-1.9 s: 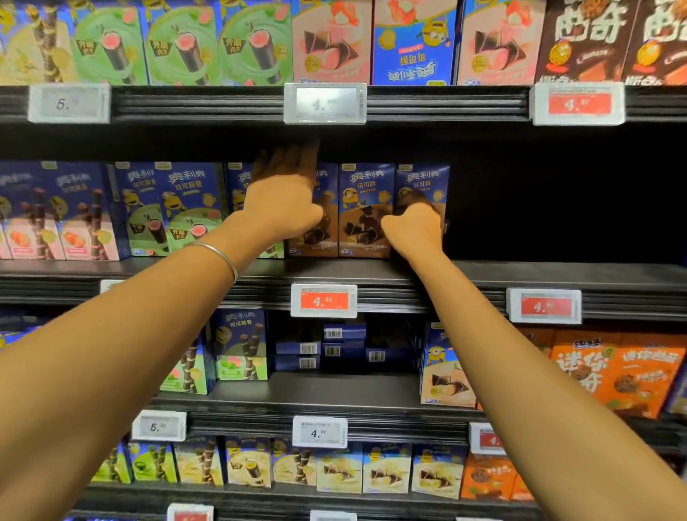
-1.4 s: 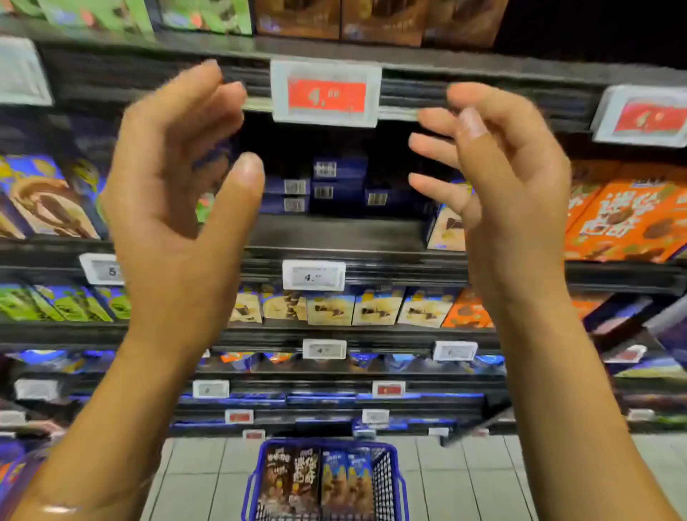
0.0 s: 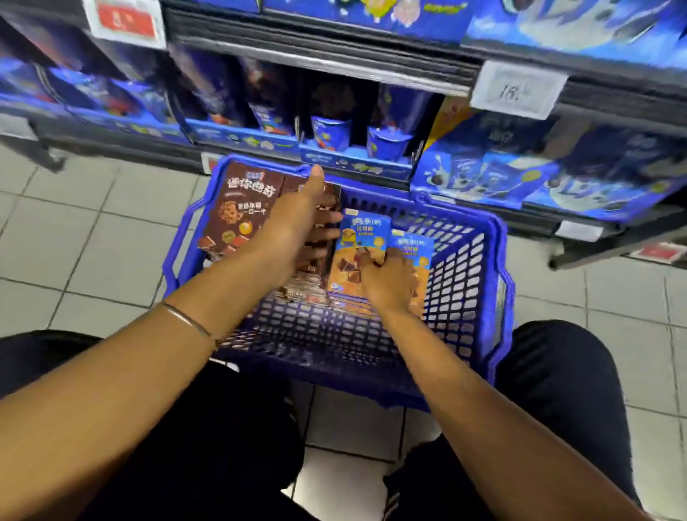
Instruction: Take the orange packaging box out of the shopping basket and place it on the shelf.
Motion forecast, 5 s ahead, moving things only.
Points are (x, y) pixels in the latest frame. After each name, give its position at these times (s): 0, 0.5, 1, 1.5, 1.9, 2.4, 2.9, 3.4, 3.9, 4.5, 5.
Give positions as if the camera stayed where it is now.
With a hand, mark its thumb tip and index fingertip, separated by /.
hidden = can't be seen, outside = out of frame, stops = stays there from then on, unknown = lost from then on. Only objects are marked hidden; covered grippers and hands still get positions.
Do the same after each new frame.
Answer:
orange and blue Oreo box: (357, 254) (358, 259) (399, 199) (386, 194) (385, 183) (397, 178) (400, 174) (387, 155) (392, 160) (373, 162) (370, 168)
orange and blue Oreo box: (412, 266) (412, 266) (412, 266) (412, 266) (412, 266) (407, 272) (408, 267) (470, 183) (440, 168) (427, 160) (432, 169)
left hand: (317, 167)/(342, 202) (360, 158)/(373, 184) (401, 163)/(383, 186) (392, 167)/(372, 183) (388, 159)/(366, 175) (402, 153)/(383, 170) (403, 151)/(384, 166) (384, 130)/(372, 146) (438, 146)/(412, 162) (428, 180)/(391, 160) (432, 188)/(391, 166)
right hand: (365, 249)/(377, 259) (363, 259)/(380, 255) (410, 207)/(409, 198) (423, 201)/(404, 206) (415, 252)/(439, 255) (402, 276)/(405, 283) (412, 262)/(426, 263) (473, 205)/(484, 199) (440, 196)/(439, 197) (378, 248)/(385, 260) (358, 278)/(381, 256)

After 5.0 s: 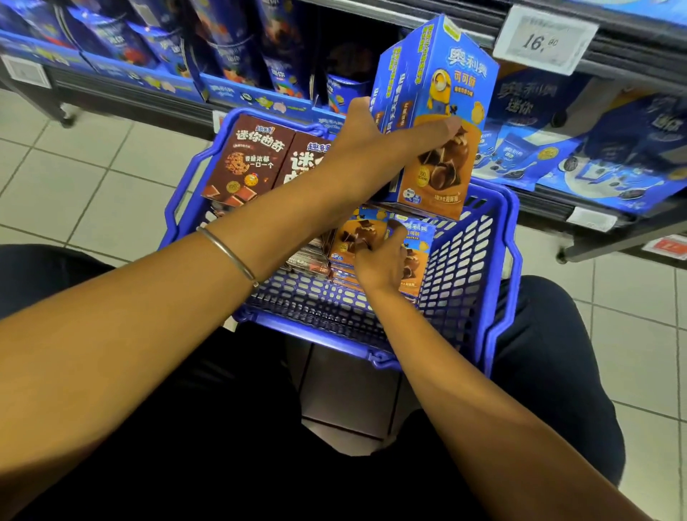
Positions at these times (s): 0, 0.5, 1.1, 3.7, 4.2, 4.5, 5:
orange and blue Oreo box: (384, 95) (382, 62) (373, 80) (382, 92) (373, 106) (354, 76) hidden
orange and blue Oreo box: (447, 124) (451, 96) (426, 115) (407, 161) (390, 99) outside hidden
orange and blue Oreo box: (359, 236) (412, 213) (509, 90) (426, 59) (404, 70) (380, 22) hidden
orange and blue Oreo box: (411, 258) (411, 258) (411, 258) (530, 44) (470, 55) outside hidden
left hand: (446, 131)/(405, 114) (453, 84)/(405, 79) (439, 95)/(402, 99) (377, 47)/(422, 98) (379, 95)/(416, 119) (359, 47)/(393, 85) unknown
right hand: (361, 246)/(386, 226) (420, 220)/(449, 205) (523, 137)/(522, 131) (555, 39)/(516, 41) (499, 60)/(465, 58) unknown

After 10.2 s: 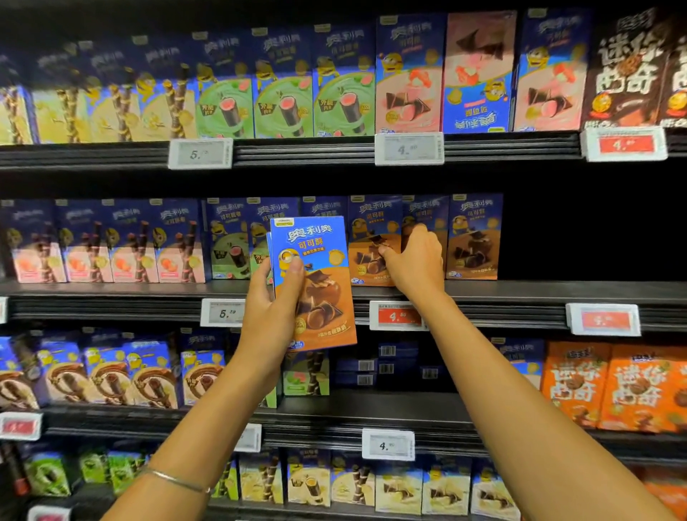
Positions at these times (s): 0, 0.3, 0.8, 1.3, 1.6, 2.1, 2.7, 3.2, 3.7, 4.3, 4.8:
orange and blue Oreo box: hidden hidden hidden (322, 271) (337, 264) (346, 264) (403, 248) (478, 240) (473, 242) stops
orange and blue Oreo box: (312, 283) (319, 284) (351, 265) (458, 226) (439, 241) (425, 240) (419, 242) stops
orange and blue Oreo box: (375, 241) (374, 240) (403, 235) (403, 235) (403, 235) (403, 235) (391, 237) (386, 238) (374, 240) (365, 241) (359, 242)
left hand: (298, 259)/(296, 255) (303, 260)/(297, 253) (336, 235)/(331, 236) (314, 256)/(314, 255) (326, 249)/(322, 245) (337, 248)/(332, 242) (395, 235)/(385, 229) (384, 226)/(337, 216) (384, 238)/(337, 224) (384, 240)/(338, 225) (387, 241)/(343, 227)
right hand: (384, 245)/(406, 238) (386, 241)/(418, 228) (357, 271)/(379, 247) (461, 235)/(484, 217) (443, 246)/(464, 237) (429, 246)/(456, 238) (420, 263)/(439, 236) (496, 246)/(511, 233) (492, 247)/(505, 238) (487, 248)/(505, 235) (486, 248)/(495, 249)

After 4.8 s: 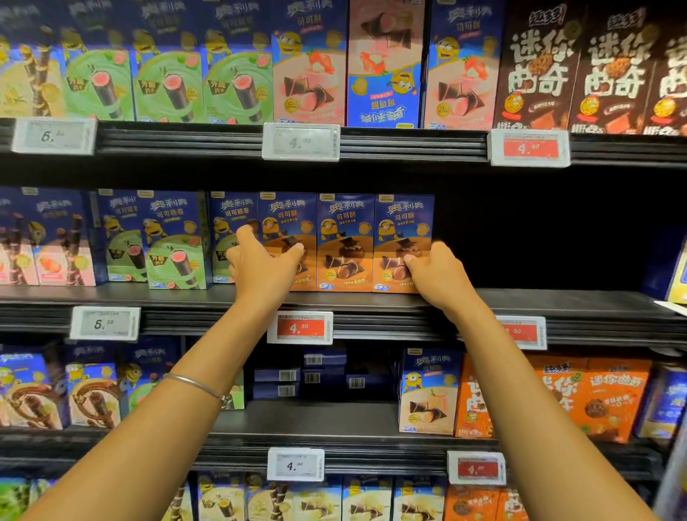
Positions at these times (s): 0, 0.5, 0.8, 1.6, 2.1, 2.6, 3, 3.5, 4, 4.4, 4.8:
left hand: (299, 243)/(254, 226) (248, 245)/(237, 232) (242, 456)/(253, 426) outside outside outside outside outside outside outside outside
right hand: (407, 252)/(418, 254) (450, 245)/(436, 240) (449, 425)/(421, 412) outside outside outside outside outside outside outside outside

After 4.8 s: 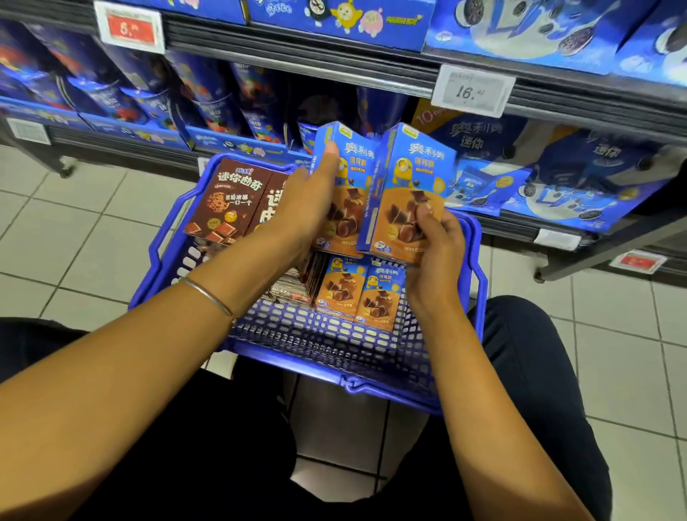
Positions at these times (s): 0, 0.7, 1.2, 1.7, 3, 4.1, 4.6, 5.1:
orange and blue Oreo box: (343, 193) (338, 166) (317, 162) (310, 154) (301, 161) (349, 260) stops
orange and blue Oreo box: (410, 196) (380, 188) (375, 185) (371, 174) (334, 180) (351, 241) stops
orange and blue Oreo box: (342, 285) (342, 285) (341, 286) (339, 280) (394, 180) (344, 154) stops
orange and blue Oreo box: (381, 295) (381, 295) (381, 295) (381, 295) (381, 295) (382, 293) (379, 293) (348, 289)
left hand: (332, 140)/(338, 177) (396, 180)/(355, 176) (375, 187)/(343, 178) (369, 172)/(335, 170) (355, 153)/(323, 170) (284, 167)/(347, 181) (283, 170)/(343, 183) (291, 170)/(350, 178)
right hand: (415, 213)/(415, 212) (396, 200)/(390, 200) (340, 285)/(363, 291) (345, 290)/(381, 286) (411, 202)/(402, 204) (371, 302)/(371, 305) (374, 309)/(385, 307) (341, 308)/(354, 308)

